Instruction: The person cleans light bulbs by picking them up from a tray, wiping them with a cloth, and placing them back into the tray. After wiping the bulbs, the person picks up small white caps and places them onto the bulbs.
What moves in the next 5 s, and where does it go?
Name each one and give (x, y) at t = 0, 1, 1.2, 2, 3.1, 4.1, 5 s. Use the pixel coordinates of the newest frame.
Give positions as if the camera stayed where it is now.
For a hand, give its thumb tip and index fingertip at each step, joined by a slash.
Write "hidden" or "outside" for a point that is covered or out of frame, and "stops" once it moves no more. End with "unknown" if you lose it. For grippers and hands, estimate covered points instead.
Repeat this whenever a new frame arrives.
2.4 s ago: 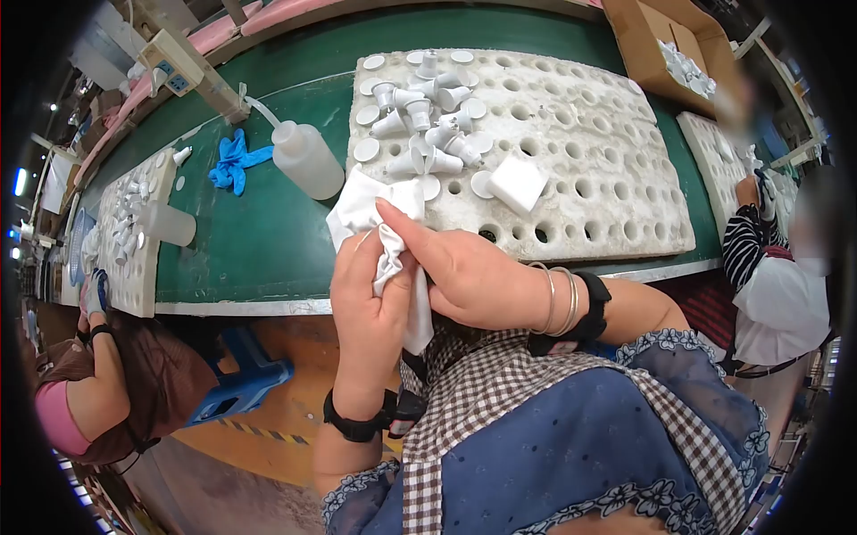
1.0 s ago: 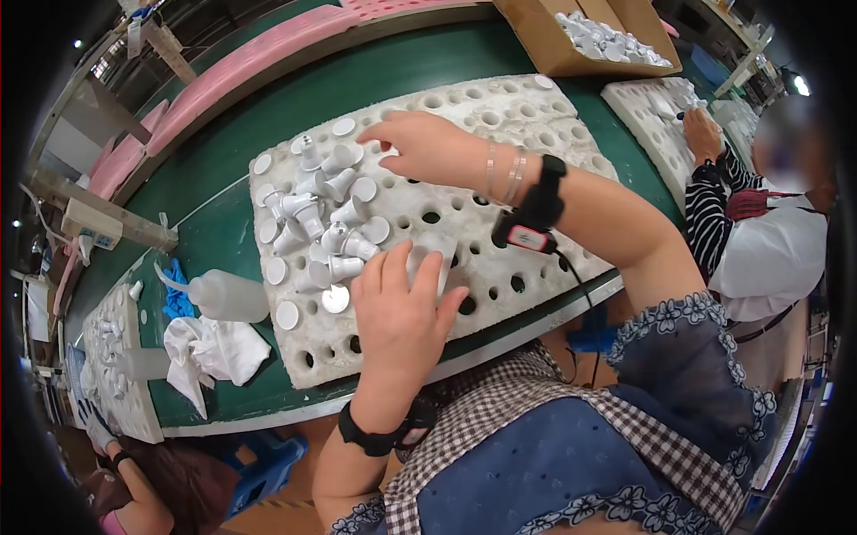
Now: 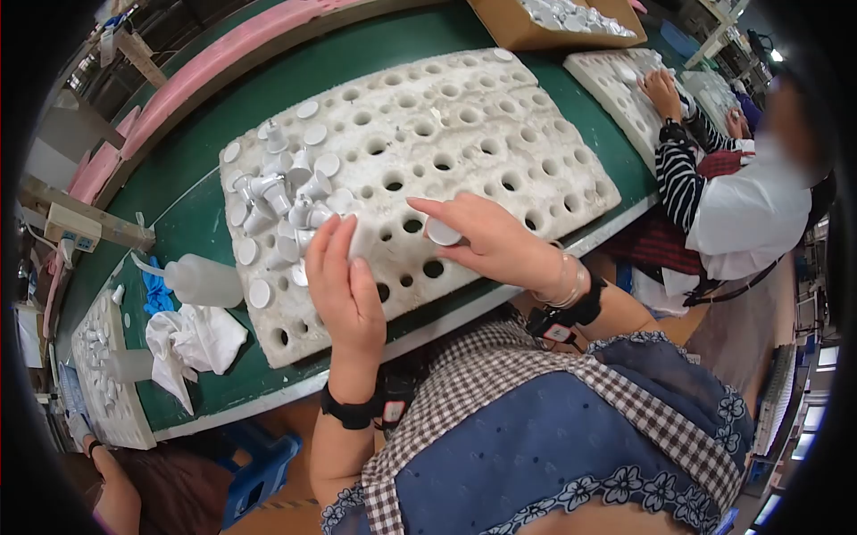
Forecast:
white sponge block: (356, 241) (423, 250) (378, 234) (380, 251) (385, 242) (366, 243) (378, 237)
small white light bulb: (443, 229) (448, 244) (430, 250) (431, 244) (426, 244) stops
left hand: (357, 261)/(352, 221) (434, 275)/(444, 243) (394, 251)/(398, 221) (391, 276)/(410, 243) (390, 263)/(395, 229) (382, 270)/(382, 234) (365, 241)/(372, 217)
right hand: (442, 249)/(411, 197) (440, 261)/(438, 249) (438, 261)/(439, 247) (440, 250)/(425, 231) (428, 260)/(416, 230) (430, 262)/(420, 199) (432, 260)/(421, 207)

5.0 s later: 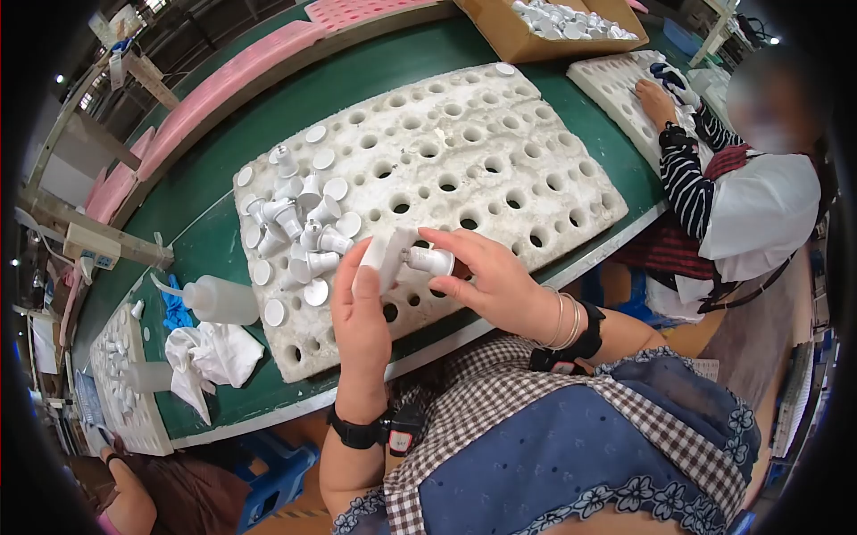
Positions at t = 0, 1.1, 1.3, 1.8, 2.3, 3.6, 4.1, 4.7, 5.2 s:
white cloth: (210, 358) (210, 358) (210, 358) (210, 358) (210, 358) hidden hidden (298, 401) (305, 360)
white sponge block: (388, 258) (413, 263) (425, 250) (434, 240) (407, 247) (398, 256) stops
small white light bulb: (430, 261) (456, 260) (476, 240) (466, 255) (461, 255) hidden hidden hidden (515, 192)
left hand: (370, 265)/(377, 242) (435, 266)/(421, 244) (458, 243)/(444, 223) (441, 258)/(444, 227) (421, 270)/(434, 239) unknown
right hand: (436, 282)/(424, 231) (473, 230)/(438, 225) (480, 254)/(465, 212) (480, 234)/(443, 244) (472, 236)/(444, 254) unknown

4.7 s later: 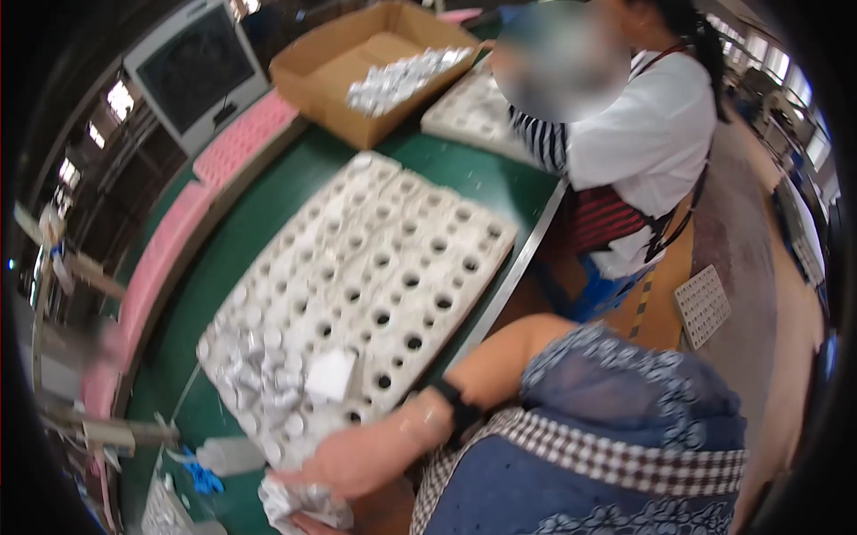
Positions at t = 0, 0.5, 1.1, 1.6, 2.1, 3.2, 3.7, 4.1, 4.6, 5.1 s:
white cloth: (301, 506) (302, 479) (296, 475) (298, 473) (299, 470) (309, 475) outside (253, 522) stops
small white light bulb: hidden (384, 286) (360, 313) (359, 315) (365, 293) hidden (325, 432) (347, 373) (319, 454) (308, 472)
left hand: (289, 505)/(273, 500) (322, 474)/(302, 467) (314, 453)/(300, 452) (316, 452)/(299, 452) (313, 453)/(296, 450) (342, 473)/(308, 461) outside (287, 487)/(278, 484) (291, 471)/(282, 466) (277, 485)/(270, 480)
right hand: (336, 497)/(273, 470) (386, 292)/(373, 255) (362, 315)/(345, 282) (362, 317)/(344, 283) (368, 288)/(352, 265) (357, 486)/(283, 456) (348, 441)/(291, 404) (355, 394)/(322, 338) (339, 466)/(285, 427) (330, 483)/(276, 449)

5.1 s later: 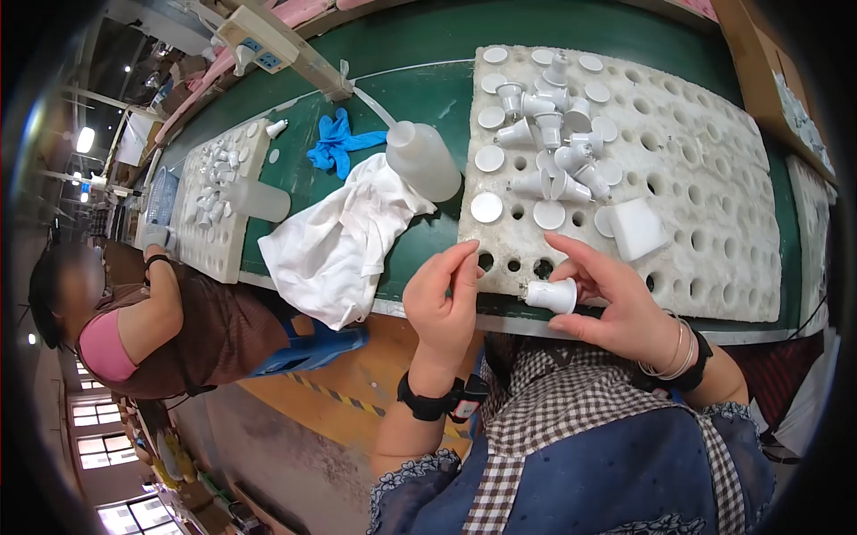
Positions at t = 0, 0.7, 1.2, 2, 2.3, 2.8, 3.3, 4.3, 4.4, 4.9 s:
small white light bulb: (552, 296) (558, 295) (625, 278) (707, 155) hidden hidden hidden hidden hidden hidden
small white light bulb: (604, 130) (604, 130) (604, 130) (604, 130) (604, 130) (615, 114) (708, 254) (681, 263) (682, 259) (679, 255)
left hand: (469, 257)/(468, 244) (487, 261)/(489, 247) (592, 261)/(596, 251) (624, 265)/(633, 253) (651, 269)/(662, 250) (642, 260)/(651, 246) (642, 266)/(660, 231) (657, 250)/(676, 230) (659, 245)/(676, 223) (641, 241)/(655, 221)
right hand: (555, 327)/(546, 234) (562, 326)/(550, 246) (625, 301)/(630, 249) (711, 159)/(700, 144) (621, 141)/(610, 113) (620, 129)/(611, 102) (699, 273)/(711, 220) (682, 280)/(687, 253) (682, 275)/(688, 250) (680, 272)/(684, 245)

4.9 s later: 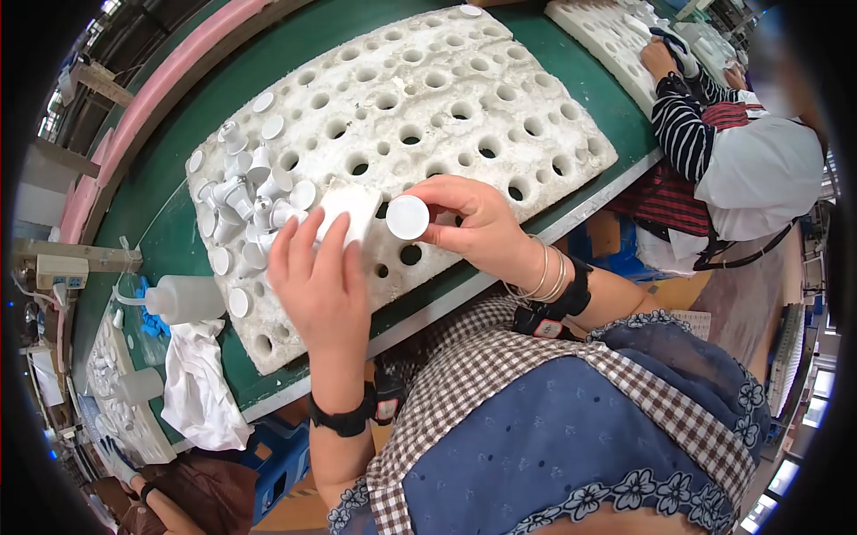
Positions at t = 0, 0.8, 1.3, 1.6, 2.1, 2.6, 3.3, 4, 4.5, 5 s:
white cloth: (202, 389) (243, 388) (299, 325) (302, 332) (310, 310) (249, 367) (223, 386) stops
white sponge block: (347, 214) (351, 223) (351, 223) (351, 223) (351, 223) (351, 223) (367, 211) (361, 211) (375, 224) (381, 224)
small white light bulb: (407, 217) (334, 315) (343, 315) (347, 313) (354, 309) (417, 229) (452, 218) (440, 207) (441, 210) (446, 211)
left hand: (343, 244)/(339, 218) (278, 380)/(256, 372) (292, 294)/(299, 292) (354, 290)/(334, 294) (355, 319)/(312, 304) (202, 409)/(184, 432) (377, 237)/(356, 197) (375, 236)/(363, 187) (386, 249)/(376, 205) (399, 251)/(382, 208)
right hand: (414, 233)/(401, 205) (354, 324)/(331, 300) (359, 320)/(336, 302) (367, 313)/(336, 294) (359, 325)/(323, 298) (412, 251)/(373, 220) (453, 253)/(438, 163) (437, 243)/(422, 162) (441, 242)/(428, 181) (444, 238)/(435, 195)

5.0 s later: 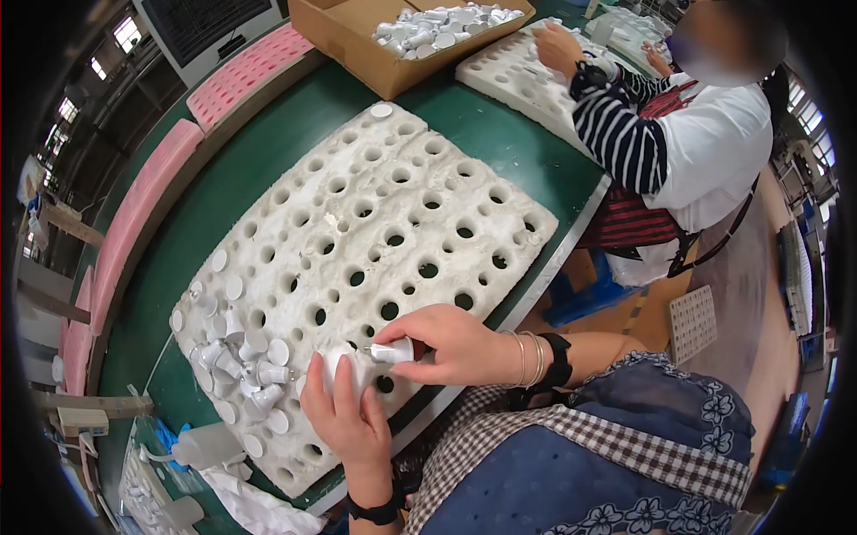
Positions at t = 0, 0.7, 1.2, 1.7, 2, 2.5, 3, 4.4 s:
white cloth: (258, 507) (258, 507) (258, 507) (258, 507) (258, 507) (258, 507) (258, 507) (244, 484)
white sponge block: (347, 369) (328, 375) (350, 373) (330, 382) (341, 384) (292, 383) (345, 390) (297, 400)
small white light bulb: (394, 350) (379, 350) (378, 368) (371, 368) (375, 366) (361, 365) (375, 376) (308, 441)
left hand: (368, 387)/(342, 358) (354, 392)/(328, 364) (357, 388)/(329, 361) (341, 378)/(323, 357) (357, 388)/(353, 362) (314, 388)/(302, 365) (353, 381)/(339, 359) (265, 491)/(252, 490)
right hand: (399, 372)/(382, 338) (383, 344)/(362, 345) (388, 347)/(353, 335) (386, 389)/(360, 348) (380, 386)/(355, 365) (369, 347)/(349, 366) (369, 357)/(349, 382) (328, 454)/(288, 431)

